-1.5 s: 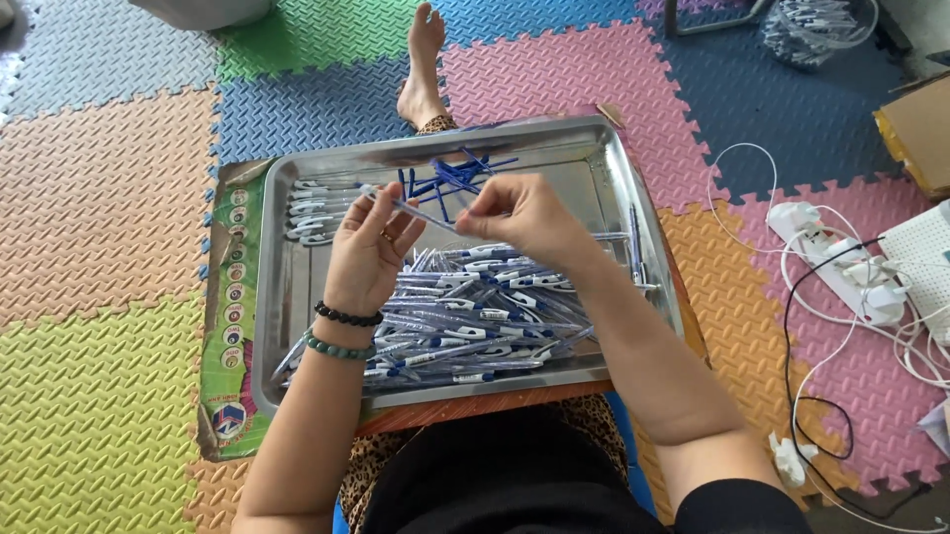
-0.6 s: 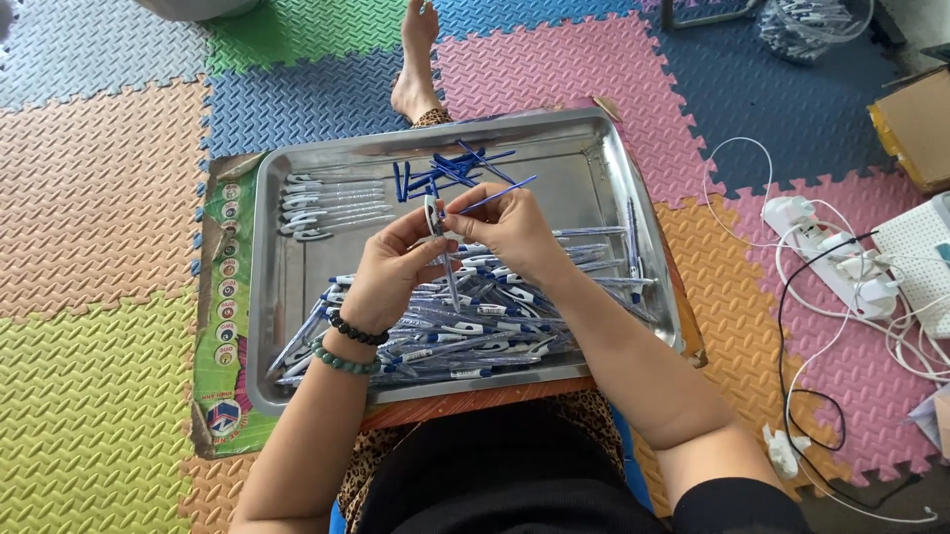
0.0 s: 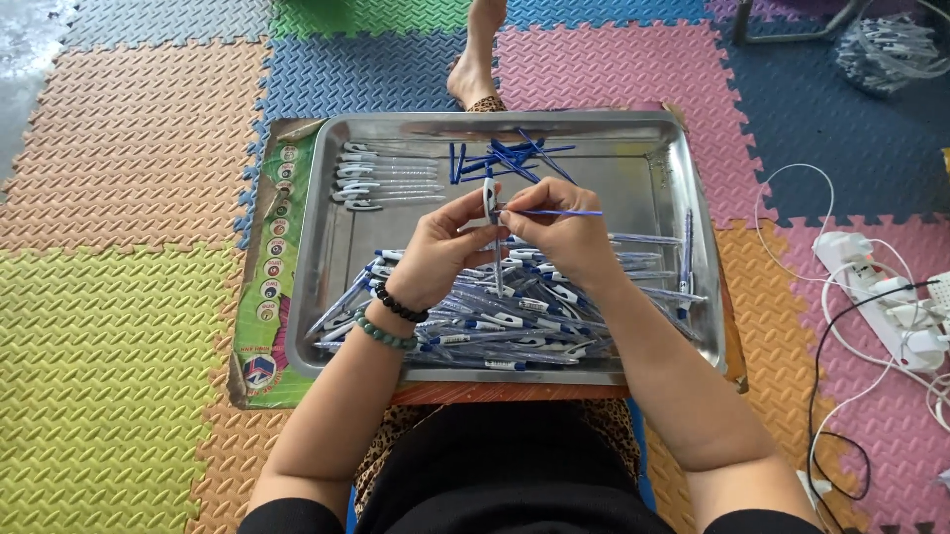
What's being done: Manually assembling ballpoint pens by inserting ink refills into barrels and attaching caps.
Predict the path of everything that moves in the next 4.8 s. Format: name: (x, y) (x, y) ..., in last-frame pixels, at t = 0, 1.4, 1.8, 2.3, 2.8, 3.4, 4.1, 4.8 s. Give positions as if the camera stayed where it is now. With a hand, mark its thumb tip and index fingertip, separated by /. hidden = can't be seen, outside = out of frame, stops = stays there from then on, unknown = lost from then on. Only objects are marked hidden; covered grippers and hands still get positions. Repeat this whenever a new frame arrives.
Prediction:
clear pen with white clip: (494, 233) (503, 246) (512, 266) (503, 261) (503, 257) (440, 215) (407, 215) (391, 224)
thin blue ink refill: (555, 212) (511, 168) (514, 171) (518, 174) (522, 177) (559, 159) (704, 123) (733, 113)
blue pen plunger: hidden (506, 186) (537, 183) (587, 156) (560, 180) (525, 212) stops
left hand: (496, 229)/(494, 184) (504, 239)/(502, 199) (511, 258)/(519, 219) (500, 248)/(508, 199) (500, 238)/(499, 190) (444, 183)/(459, 184) (395, 208)/(372, 202) (424, 257)/(426, 253)
right hand: (501, 223)/(512, 211) (514, 165)/(512, 198) (555, 144)/(543, 149) (552, 148)/(582, 124) (513, 181)/(504, 195) (559, 155)/(552, 167) (679, 136)/(676, 131) (714, 119)/(704, 111)

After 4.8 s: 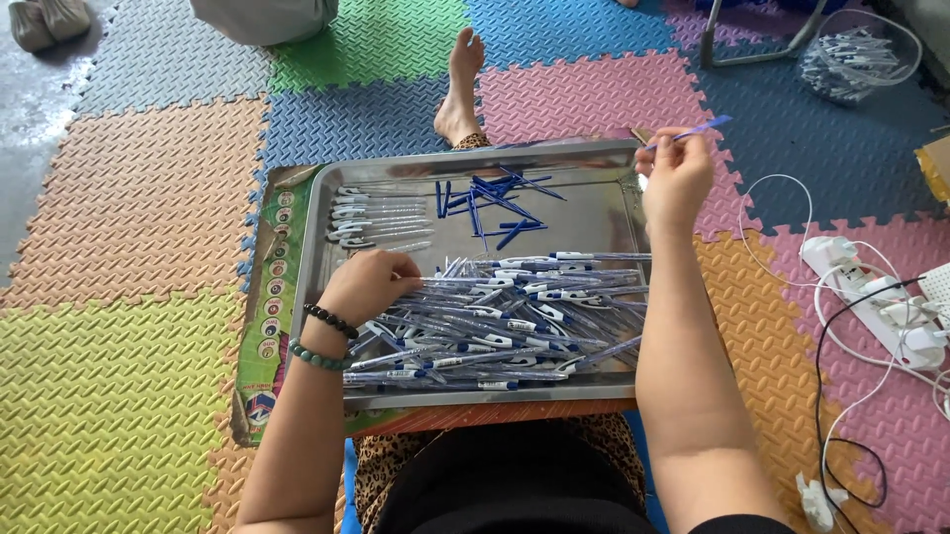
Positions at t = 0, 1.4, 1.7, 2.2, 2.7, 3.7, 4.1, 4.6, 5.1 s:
clear pen with white clip: (442, 279) (487, 261) (481, 258) (480, 258) (477, 256) (477, 255) (479, 256) (496, 289) (488, 297)
thin blue ink refill: (689, 133) (530, 201) (534, 205) (529, 235) (522, 250) (526, 255) (542, 231) (536, 207) (575, 187)
left hand: (412, 286)/(414, 282) (488, 259)/(468, 211) (479, 257)/(475, 208) (478, 255)/(469, 205) (477, 254)/(464, 207) (473, 254)/(460, 208) (480, 257)/(472, 211) (495, 289)/(500, 242) (488, 290)/(499, 238)
right hand: (673, 140)/(662, 134) (494, 213)/(495, 216) (487, 221)/(496, 217) (479, 247)/(495, 239) (476, 249)/(489, 249) (474, 249)/(492, 250) (494, 218)/(510, 243) (500, 211)/(510, 231) (546, 166)/(540, 176)

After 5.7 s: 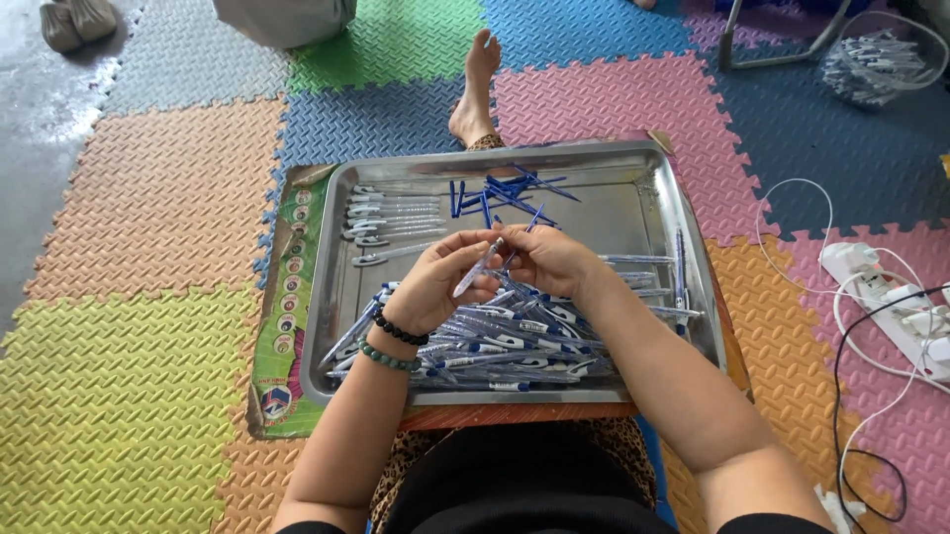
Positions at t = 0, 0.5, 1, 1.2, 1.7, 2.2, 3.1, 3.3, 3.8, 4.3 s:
clear pen with white clip: (477, 268) (456, 264) (451, 268) (435, 255) (391, 241) (386, 251) stops
clear pen with white clip: hidden hidden hidden hidden hidden hidden (625, 233) (597, 222) (469, 202) (507, 264)
thin blue ink refill: (525, 233) (534, 225) (542, 222) (552, 216) (702, 159) (667, 188) (615, 232) (614, 211) (552, 214) (554, 190)
thin blue ink refill: hidden hidden (502, 231) (522, 214) (675, 148) hidden hidden hidden hidden hidden
left hand: (480, 246)/(492, 234) (463, 238)/(475, 232) (461, 240)/(473, 235) (440, 227)/(453, 227) (372, 233)/(353, 237) (385, 222)/(379, 216) (415, 199)/(360, 161) (434, 190)/(367, 142) (480, 215)/(438, 166) (508, 245)/(511, 225)
right hand: (500, 223)/(497, 242) (504, 214)/(496, 227) (517, 210)/(509, 219) (531, 199)/(523, 207) (688, 137)/(683, 145) (588, 156)/(595, 156) (639, 256)/(639, 245) (631, 228)/(633, 217) (494, 247)/(501, 231) (548, 193)/(519, 218)

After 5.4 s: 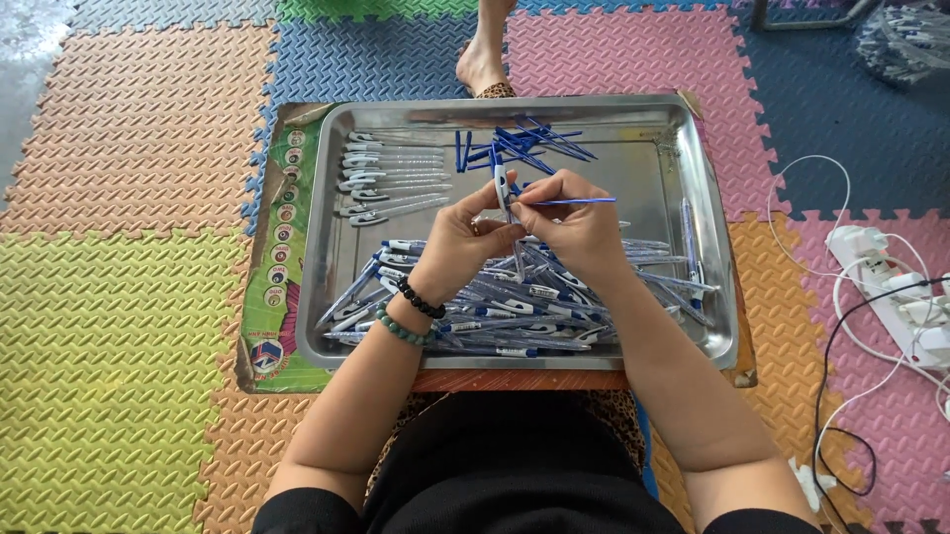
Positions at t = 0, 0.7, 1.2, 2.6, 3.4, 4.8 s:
clear pen with white clip: (509, 218) (510, 215) (530, 237) (505, 239) (402, 199) (385, 207)
thin blue ink refill: (568, 202) (555, 214) (599, 174) (532, 158) (706, 101) (680, 104)
left hand: (523, 232)/(512, 177) (519, 225)/(505, 171) (536, 248)/(534, 199) (507, 220)/(517, 185) (372, 174)/(353, 179) (504, 198)/(500, 171)
right hand: (512, 213)/(524, 202) (513, 202)/(523, 200) (540, 165)/(536, 177) (528, 157)/(513, 173) (685, 108)/(688, 120) (638, 109)/(645, 108)

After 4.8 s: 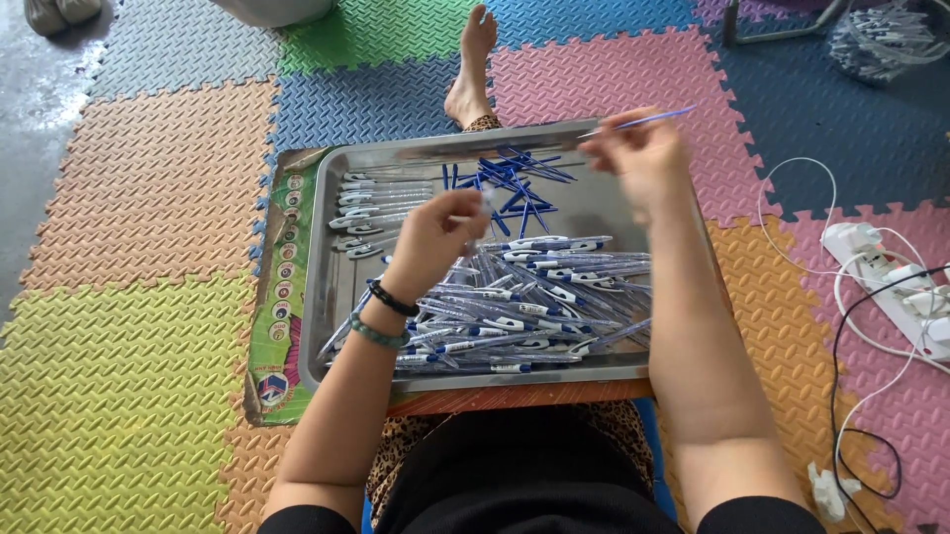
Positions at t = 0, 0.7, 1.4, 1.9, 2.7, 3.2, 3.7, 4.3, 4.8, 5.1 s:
clear pen with white clip: (478, 223) (468, 225) (472, 236) (486, 261) (484, 273) (467, 246) (460, 252) (444, 243) (386, 218) (384, 215)
thin blue ink refill: (641, 122) (524, 210) (537, 186) (530, 183) (571, 166) (513, 200) (526, 186) (543, 187) (715, 128) (717, 117)
blue pen plunger: hidden hidden hidden (493, 203) (540, 210) (571, 216) stops
thin blue ink refill: hidden hidden hidden hidden hidden hidden (495, 198) (519, 183) (691, 125) (692, 119)
left hand: (486, 221)/(481, 196) (459, 213)/(464, 188) (466, 216)/(471, 193) (486, 234)/(492, 214) (482, 237)/(486, 206) (468, 214)/(480, 208) (464, 214)/(480, 204) (454, 206)/(474, 201) (366, 202)/(339, 208) (367, 211)/(332, 198)
right hand: (603, 129)/(610, 128) (477, 222)/(493, 216) (494, 174)/(505, 196) (492, 190)/(505, 205) (546, 149)/(543, 154) (481, 194)/(483, 222) (505, 174)/(485, 195) (524, 166)/(511, 183) (692, 113)/(681, 129) (695, 113)/(683, 125)

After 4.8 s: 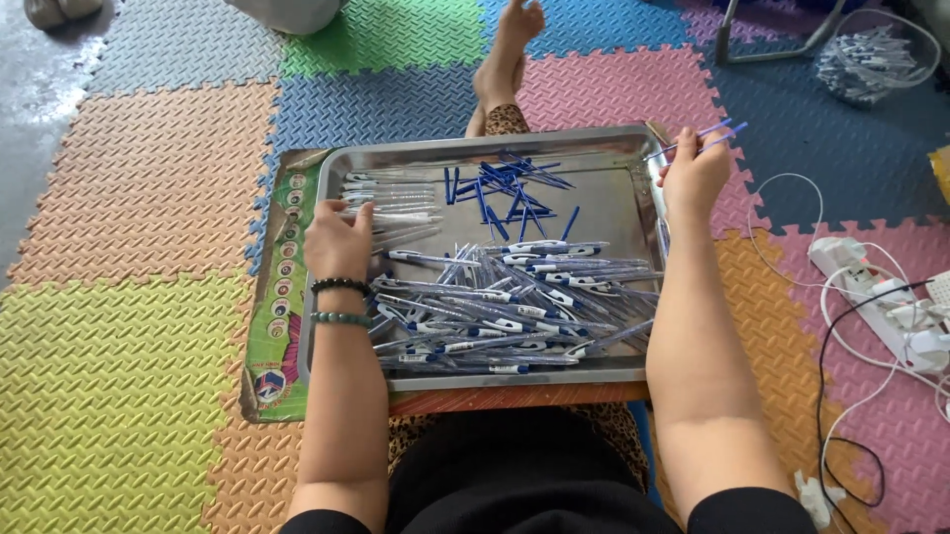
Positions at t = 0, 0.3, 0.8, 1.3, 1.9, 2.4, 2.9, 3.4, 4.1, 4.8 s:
clear pen with white clip: (552, 246) (552, 246) (552, 246) (552, 246) (553, 252) (489, 234) (480, 246) (476, 237) (474, 237) (484, 260)
thin blue ink refill: (712, 142) (714, 133) (652, 144) (569, 168) hidden hidden (528, 185) (525, 216) (513, 234) (520, 182)
left hand: (370, 205)/(343, 210) (371, 213)/(337, 200) (439, 233)/(436, 224) (477, 243)/(474, 243) (484, 245)/(484, 237) (473, 225)/(475, 224) (477, 237)/(481, 205) (476, 235)/(470, 200) (475, 232)/(462, 198) (483, 250)/(481, 216)
right hand: (690, 127)/(680, 143) (693, 128)/(682, 139) (635, 127)/(636, 137) (550, 199)/(547, 187) (559, 252)/(556, 250) (495, 224)/(498, 223) (483, 211)/(486, 205) (477, 229)/(490, 222) (473, 228)/(483, 227) (506, 205)/(531, 174)

